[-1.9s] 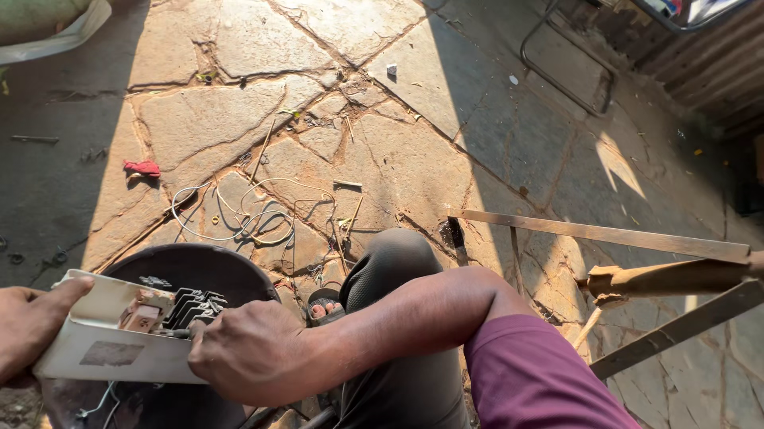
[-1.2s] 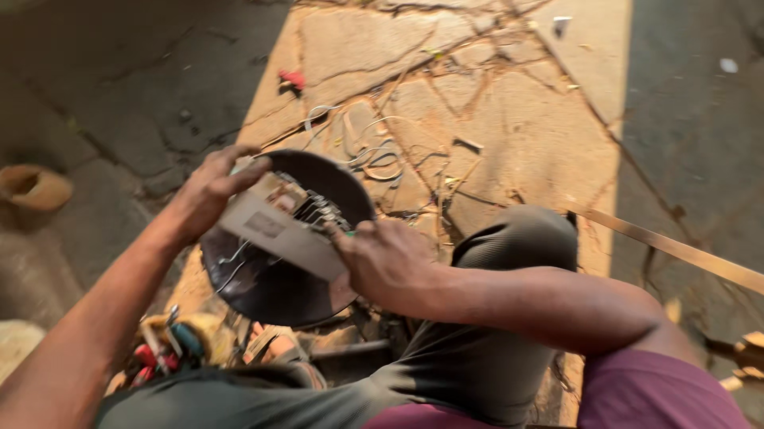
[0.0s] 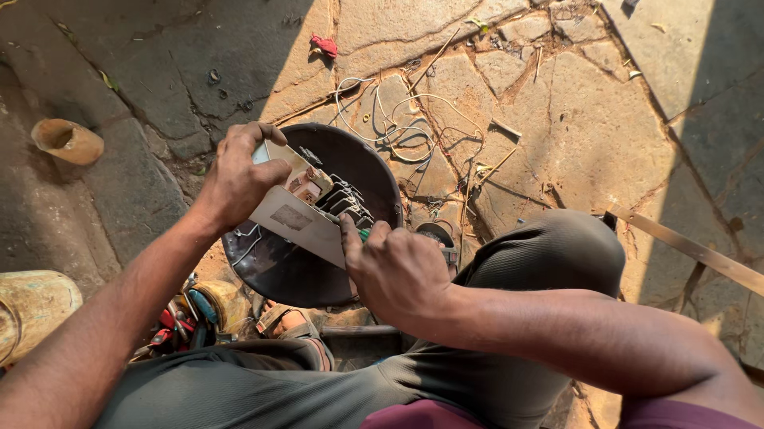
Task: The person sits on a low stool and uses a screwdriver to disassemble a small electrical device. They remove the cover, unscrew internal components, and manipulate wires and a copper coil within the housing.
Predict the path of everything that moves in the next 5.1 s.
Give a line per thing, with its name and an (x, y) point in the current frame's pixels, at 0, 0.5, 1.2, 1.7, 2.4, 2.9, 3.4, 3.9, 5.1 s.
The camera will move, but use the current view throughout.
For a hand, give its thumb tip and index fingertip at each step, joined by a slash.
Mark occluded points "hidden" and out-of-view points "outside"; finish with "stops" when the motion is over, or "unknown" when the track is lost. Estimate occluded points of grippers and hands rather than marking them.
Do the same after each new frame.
white metal switch housing: (304, 205) (301, 208) (296, 204) (297, 206) (293, 202) (295, 201) (303, 208) (280, 182) (303, 180)
green-handled screwdriver: (359, 231) (363, 225) (369, 214) (361, 216) (356, 222) (359, 211) (347, 212) (335, 204) (384, 196)
left hand: (283, 171)/(277, 146) (269, 157)/(265, 139) (251, 164)/(256, 153) (258, 168)/(258, 162) (257, 162)/(252, 166) (262, 162)/(257, 161) (270, 170)/(259, 156) (273, 164)/(250, 137) (289, 162)/(284, 118)
right hand: (360, 270)/(345, 217) (377, 250)/(348, 208) (380, 245)/(356, 195) (367, 246)/(351, 198) (369, 245)/(345, 200) (368, 234)/(346, 196) (364, 253)/(376, 237) (360, 234)/(365, 225) (398, 206)/(396, 196)

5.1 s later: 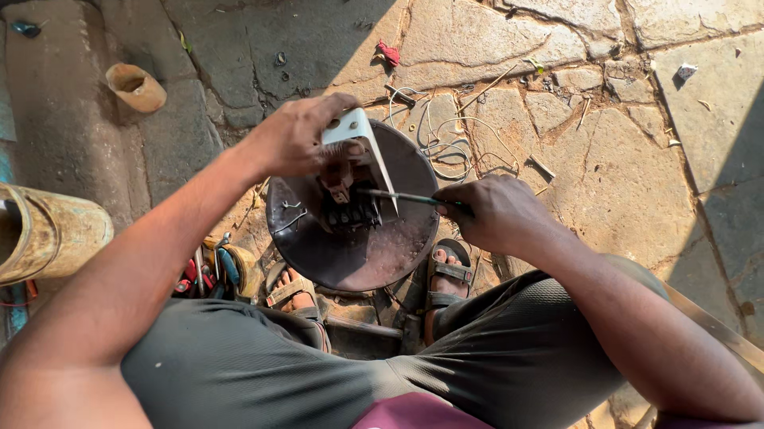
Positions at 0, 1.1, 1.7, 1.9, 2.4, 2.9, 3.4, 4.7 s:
white metal switch housing: (355, 169) (352, 185) (355, 189) (351, 182) (347, 178) (354, 176) (356, 169) (350, 170)
green-handled screwdriver: (427, 200) (397, 210) (394, 212) (392, 216) (382, 217) (404, 214) (396, 199) (392, 212)
left hand: (346, 149)/(352, 109) (374, 158)/(348, 143) (369, 159)/(347, 148) (360, 161)/(341, 131) (346, 154)/(340, 127) (364, 147)/(346, 129) (360, 130)/(332, 115) (347, 136)/(323, 120)
right hand: (439, 212)/(437, 203) (404, 221)/(401, 212) (406, 223)/(396, 213) (396, 224)/(403, 221) (388, 221)/(400, 228) (409, 222)/(415, 228) (401, 210)/(410, 216) (402, 222)/(403, 222)

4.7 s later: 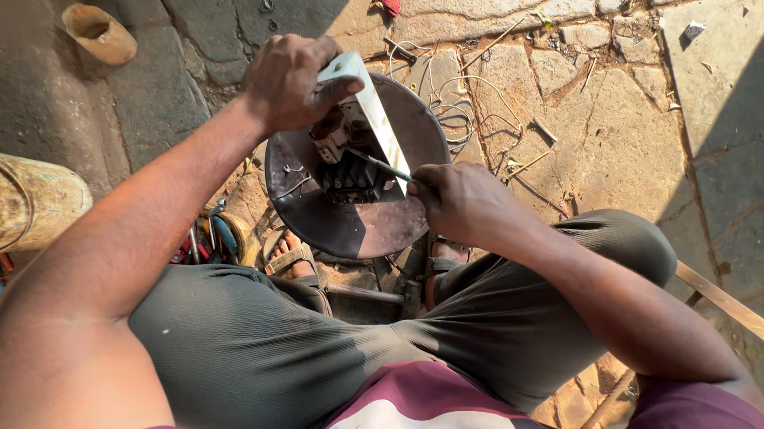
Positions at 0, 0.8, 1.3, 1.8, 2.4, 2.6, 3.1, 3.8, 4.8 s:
green-handled screwdriver: (403, 176) (402, 176) (401, 169) (409, 158) (393, 151) (386, 145) (382, 148) (403, 160) (384, 179)
left hand: (355, 92)/(324, 74) (358, 109)/(342, 85) (362, 92)/(342, 77) (368, 89)/(333, 75) (347, 85)/(318, 81) (344, 86)/(319, 83) (322, 85)/(304, 87) (335, 89)/(316, 78) (349, 123)/(340, 89)
right hand: (415, 187)/(414, 187) (406, 192)/(420, 182) (413, 183)/(416, 176) (425, 179)/(422, 161) (421, 173)/(419, 159) (418, 168)/(407, 141) (404, 171)/(399, 150) (409, 180)/(408, 160) (389, 184)/(395, 193)

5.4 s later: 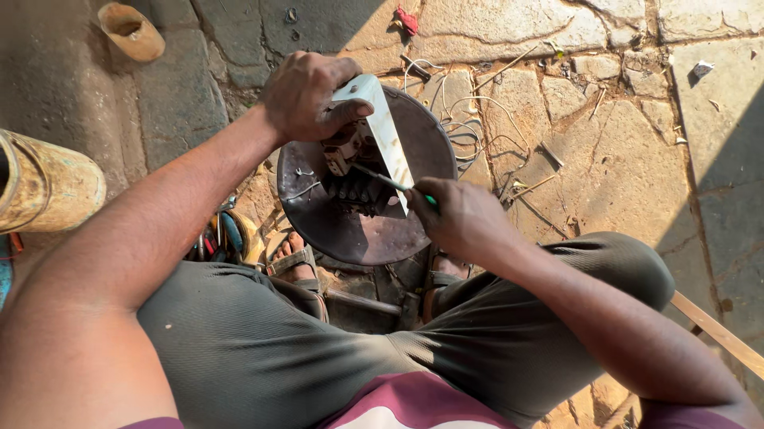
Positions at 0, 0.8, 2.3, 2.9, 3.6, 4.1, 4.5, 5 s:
green-handled screwdriver: (406, 189) (388, 194) (403, 175) (411, 186) (414, 187) (415, 177) (409, 182) (410, 190)
left hand: (360, 113)/(348, 94) (335, 108)/(337, 90) (355, 101)/(327, 90) (355, 107)/(336, 98) (377, 115)/(360, 93) (378, 115)/(343, 101) (376, 111)/(346, 94) (377, 119)/(350, 100)
right hand: (409, 195)/(418, 204) (393, 201)/(404, 211) (406, 181)/(416, 191) (420, 198)/(428, 201) (414, 188)/(423, 195) (416, 187)/(430, 194) (410, 189)/(421, 194) (416, 198)/(425, 200)

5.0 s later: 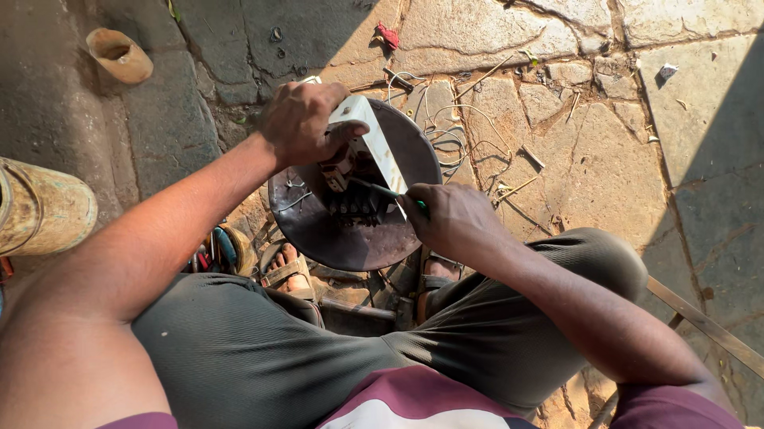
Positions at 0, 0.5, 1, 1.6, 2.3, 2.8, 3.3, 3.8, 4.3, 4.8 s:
green-handled screwdriver: (398, 197) (389, 197) (392, 186) (395, 185) (383, 201) (412, 193) (422, 182) (409, 181) (406, 177) (412, 177)
left hand: (362, 130)/(336, 113) (350, 123)/(324, 110) (350, 120)/(325, 108) (346, 117)/(319, 109) (358, 121)/(331, 107) (355, 91)/(317, 105) (368, 91)/(328, 112) (361, 93)/(325, 114) (351, 86)/(318, 119) (359, 88)/(330, 118)
right hand: (403, 203)/(412, 206) (392, 205)/(402, 209) (400, 195)/(415, 201) (400, 196)/(414, 201) (386, 206)/(402, 225) (420, 198)/(435, 209) (422, 192)/(429, 190) (408, 191)/(415, 191) (413, 182)/(411, 174) (429, 184)/(422, 175)

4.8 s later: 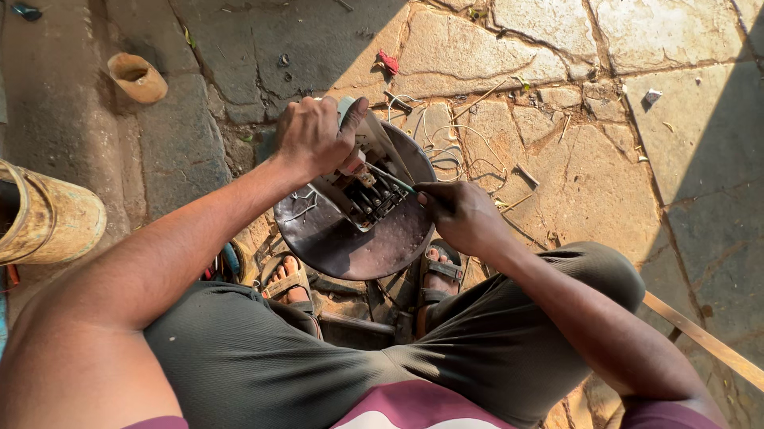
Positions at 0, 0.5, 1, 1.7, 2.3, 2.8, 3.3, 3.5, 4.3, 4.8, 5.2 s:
white metal switch housing: (364, 170) (362, 170) (362, 167) (358, 160) (359, 169) (359, 166) (341, 167) (328, 174) (344, 190) stops
green-handled screwdriver: (411, 189) (421, 191) (406, 199) (461, 130) (323, 128) (335, 107) (403, 137) (385, 125) (452, 88) (415, 127) (396, 119)
copper coil block: (352, 162) (352, 162) (352, 162) (352, 162) (344, 134) (336, 129) (317, 145) (309, 159) hidden hidden (298, 137)
left hand: (361, 107)/(333, 134) (358, 116)/(383, 88) (371, 107)/(330, 120) (337, 167)/(313, 88) (335, 161)/(314, 117) (329, 151)/(321, 117) (305, 154)/(317, 128) (290, 175)/(302, 153) (296, 101)/(325, 86) (279, 87)/(347, 114) (296, 80)/(365, 117)
right hand: (427, 195)/(420, 188) (438, 204)/(430, 201) (417, 201)/(415, 204) (451, 148)/(460, 148) (358, 140)/(345, 115) (365, 118)/(356, 96) (395, 168)/(405, 143) (398, 149)/(394, 138) (432, 111)/(451, 117) (400, 158)/(405, 141) (374, 155)/(375, 131)

